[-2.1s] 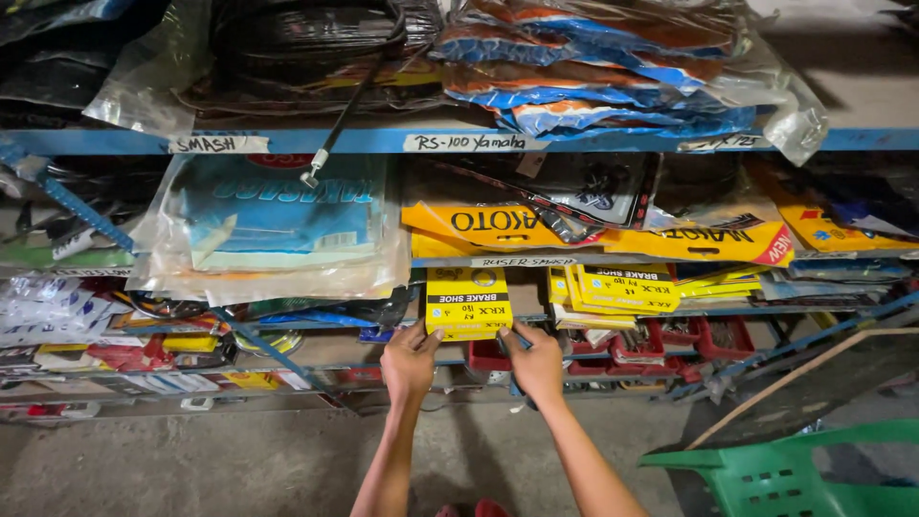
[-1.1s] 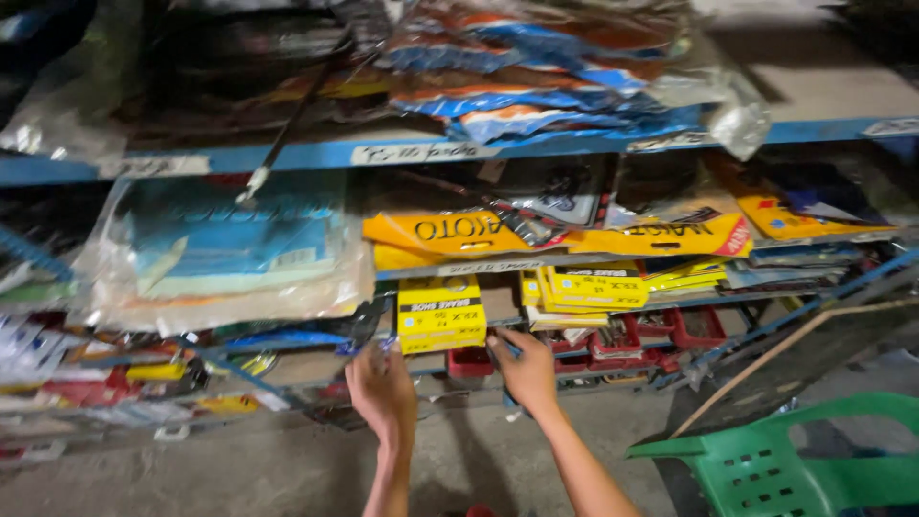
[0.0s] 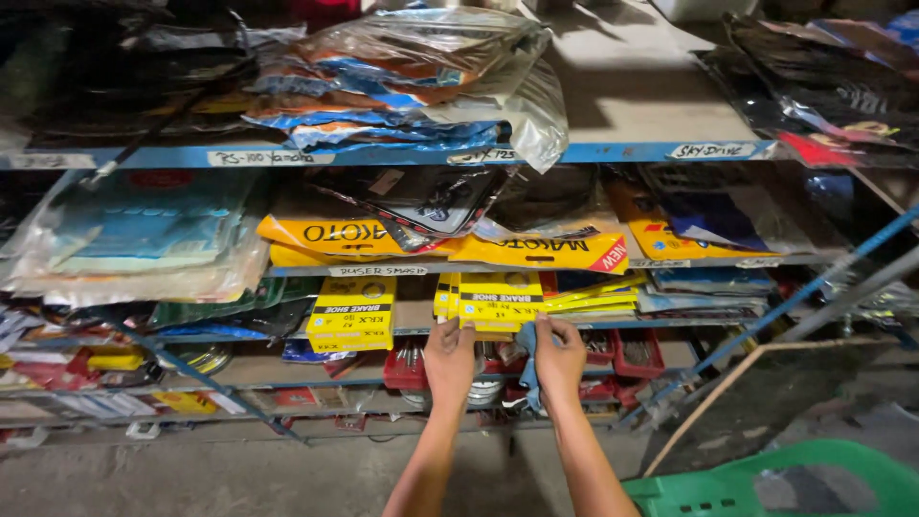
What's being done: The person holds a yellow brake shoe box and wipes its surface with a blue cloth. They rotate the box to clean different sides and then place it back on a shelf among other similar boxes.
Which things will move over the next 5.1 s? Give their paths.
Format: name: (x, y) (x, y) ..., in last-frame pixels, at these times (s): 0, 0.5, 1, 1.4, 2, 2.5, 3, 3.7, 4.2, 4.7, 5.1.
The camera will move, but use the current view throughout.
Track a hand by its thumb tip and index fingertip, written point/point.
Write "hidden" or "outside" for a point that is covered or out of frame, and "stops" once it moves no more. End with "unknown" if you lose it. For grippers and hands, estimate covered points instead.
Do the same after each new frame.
yellow brake shoe box: (500, 297) (506, 326) (486, 388) (532, 431) (518, 443) (488, 416) (451, 433) (435, 451) (436, 444) (432, 438) (445, 452)
blue cloth: (528, 365) (554, 405) (569, 479) (592, 411) (564, 448) (541, 386) (482, 459) (458, 508) outside outside (537, 446)
left hand: (468, 329)/(460, 321) (447, 362)/(463, 352) (468, 410)/(485, 389) (479, 441)/(521, 415) (455, 433)/(506, 406) (418, 414)/(467, 384) (384, 431)/(436, 400) (362, 450)/(427, 416) (367, 444)/(418, 413) (360, 438)/(413, 405) (370, 443)/(436, 412)
right hand: (542, 320)/(540, 327) (564, 366)/(549, 365) (580, 429)/(557, 409) (588, 421)/(579, 390) (585, 480)/(565, 451) (551, 403)/(538, 381) (500, 487)/(476, 464) outside/(453, 508) outside outside (541, 427)/(523, 398)

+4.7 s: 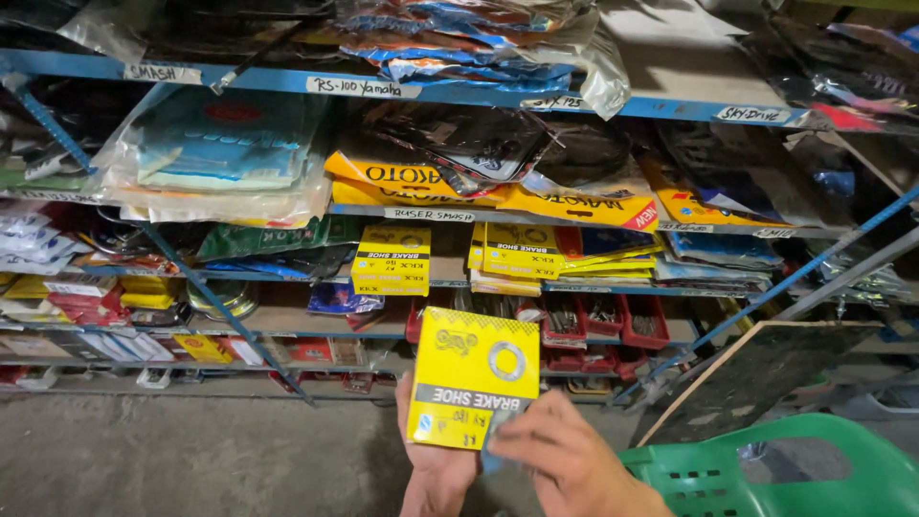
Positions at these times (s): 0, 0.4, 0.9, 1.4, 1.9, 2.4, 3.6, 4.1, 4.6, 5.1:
yellow brake shoe box: (475, 381) (489, 392) (483, 390) (478, 389) (488, 392) (492, 399) (496, 398) (500, 405) (506, 406) (509, 403)
blue cloth: (497, 441) (576, 386) (530, 366) (517, 378) (527, 366) (534, 367) (491, 365) (505, 366) (500, 368) (502, 358)
left hand: (410, 376)/(460, 348) (422, 378)/(481, 355) (417, 378)/(478, 352) (414, 375)/(472, 349) (424, 376)/(480, 354) (420, 377)/(473, 352) (444, 376)/(498, 358) (455, 378)/(497, 372) (462, 381)/(500, 376) (464, 379)/(507, 370)
right hand: (531, 455)/(496, 443) (583, 366)/(562, 345) (551, 400)/(540, 370) (544, 413)/(529, 375) (553, 388)/(530, 362) (548, 398)/(525, 365) (504, 394)/(490, 370) (508, 392)/(487, 364) (507, 394)/(485, 368) (509, 385)/(485, 358)

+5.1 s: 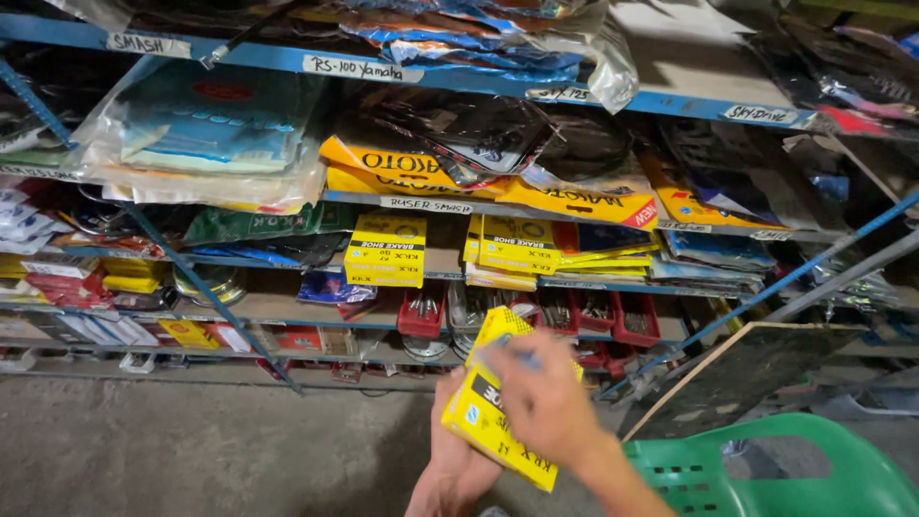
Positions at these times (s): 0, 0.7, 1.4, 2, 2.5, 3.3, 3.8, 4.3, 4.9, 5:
yellow brake shoe box: (507, 398) (512, 402) (507, 394) (512, 392) (503, 369) (511, 391) (517, 393) (523, 395) (522, 400) (521, 391)
blue cloth: (503, 353) (534, 311) (537, 321) (543, 317) (518, 345) (521, 342) (535, 333) (540, 334) (538, 350) (516, 381)
left hand: (461, 372)/(505, 365) (413, 383)/(503, 365) (465, 401)/(496, 379) (510, 429)/(509, 387) (504, 438)/(508, 368) (510, 443)/(518, 365) (522, 443)/(520, 370) (525, 448)/(525, 370) (524, 453)/(525, 380) (525, 449)/(522, 383)
right hand: (509, 381)/(485, 352) (539, 336)/(522, 300) (525, 350)/(505, 316) (544, 340)/(528, 308) (528, 365)/(504, 353) (540, 356)/(520, 338) (551, 350)/(529, 335) (557, 346)/(537, 334) (551, 359)/(532, 353) (536, 382)/(515, 378)

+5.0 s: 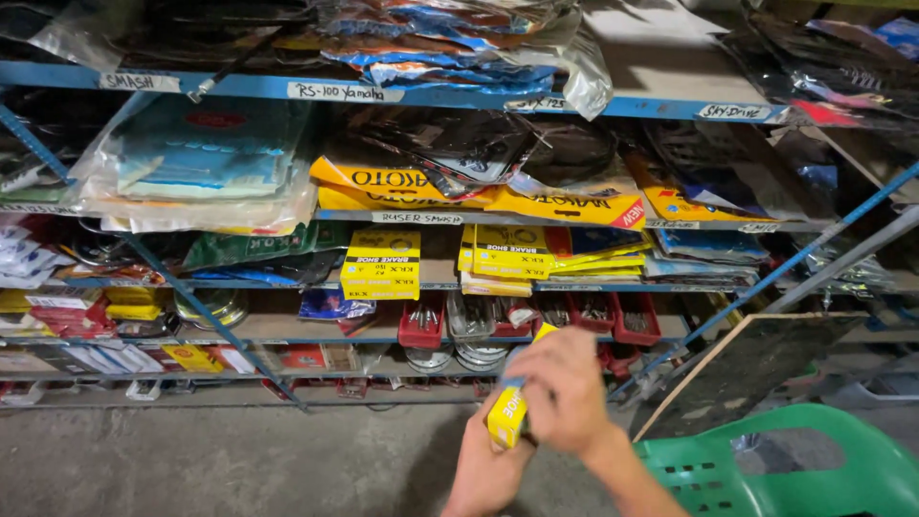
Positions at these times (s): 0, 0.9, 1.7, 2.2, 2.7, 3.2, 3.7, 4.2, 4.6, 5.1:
yellow brake shoe box: (521, 391) (522, 401) (523, 399) (525, 403) (522, 410) (515, 408) (507, 409) (511, 401) (529, 384) (525, 393)
blue cloth: (513, 381) (522, 385) (522, 380) (532, 375) (535, 370) (536, 360) (520, 373) (509, 384) (484, 417) (492, 410)
left hand: (528, 448)/(522, 383) (527, 443)/(529, 406) (526, 439)/(524, 398) (528, 441)/(530, 395) (519, 451)/(524, 396) (514, 454)/(517, 388) (510, 449)/(510, 392) (506, 442)/(515, 404) (505, 445)/(508, 391) (515, 434)/(516, 404)
right hand: (532, 381)/(511, 377) (541, 390)/(521, 382) (539, 379)/(521, 375) (550, 374)/(528, 371) (546, 379)/(530, 374) (550, 369)/(529, 361) (530, 381)/(515, 374) (525, 386)/(509, 378) (494, 419)/(480, 412) (512, 412)/(494, 400)

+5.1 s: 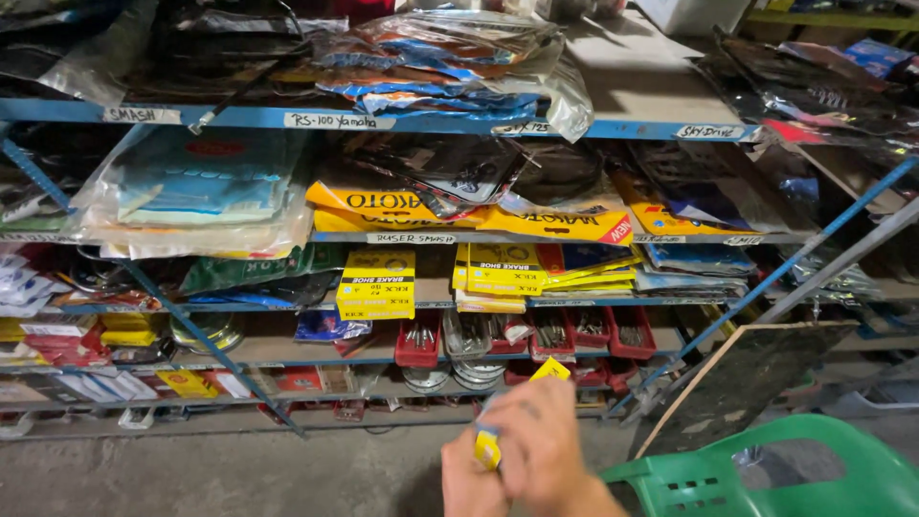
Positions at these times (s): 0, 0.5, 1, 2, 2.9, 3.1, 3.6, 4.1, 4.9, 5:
yellow brake shoe box: (520, 412) (508, 427) (507, 428) (497, 422) (467, 395) (497, 424) (482, 424) (487, 422) (477, 420) (493, 426)
blue cloth: (487, 428) (507, 404) (516, 393) (587, 361) (542, 395) (554, 386) (549, 390) (553, 401) (550, 398) (555, 388)
left hand: (511, 454)/(511, 424) (504, 465)/(507, 419) (499, 466)/(505, 415) (479, 470)/(471, 411) (453, 445)/(430, 407) (477, 468)/(466, 421) (461, 463)/(441, 418) (470, 453)/(458, 417) (453, 420)/(443, 401) (467, 427)/(454, 411)
right hand: (506, 429)/(488, 418) (521, 410)/(507, 398) (528, 399)/(511, 391) (600, 344)/(579, 329) (524, 410)/(536, 352) (538, 391)/(547, 342) (534, 391)/(537, 357) (537, 392)/(543, 360) (533, 387)/(535, 362) (541, 376)/(545, 353)

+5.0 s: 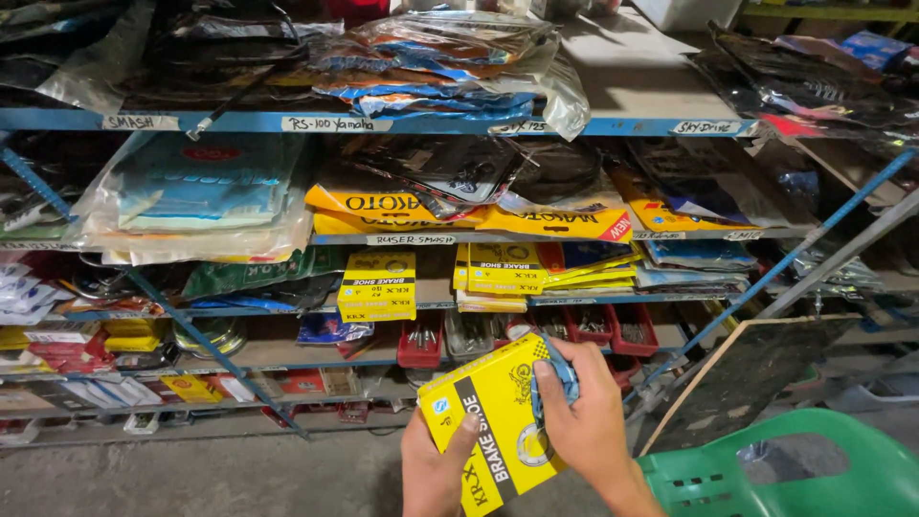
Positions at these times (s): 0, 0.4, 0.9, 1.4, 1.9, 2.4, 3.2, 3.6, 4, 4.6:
yellow brake shoe box: (494, 422) (493, 426) (493, 428) (490, 429) (454, 375) (476, 403) (486, 414) (463, 398) (461, 396) (496, 421)
blue cloth: (554, 383) (555, 378) (548, 375) (539, 375) (515, 429) (553, 385) (530, 378) (522, 398) (524, 406) (545, 385)
left hand: (468, 423)/(455, 408) (469, 428)/(451, 416) (467, 430)/(450, 417) (462, 428)/(447, 410) (418, 403)/(412, 383) (444, 397)/(446, 395) (459, 405)/(456, 405) (441, 399)/(437, 396) (441, 396)/(438, 393) (467, 412)/(462, 405)
right hand: (540, 372)/(544, 348) (539, 371)/(544, 353) (533, 369)/(539, 349) (526, 365)/(534, 347) (516, 398)/(509, 377) (534, 392)/(541, 346) (529, 378)/(536, 341) (523, 392)/(528, 364) (522, 395)/(530, 365) (538, 379)/(555, 354)

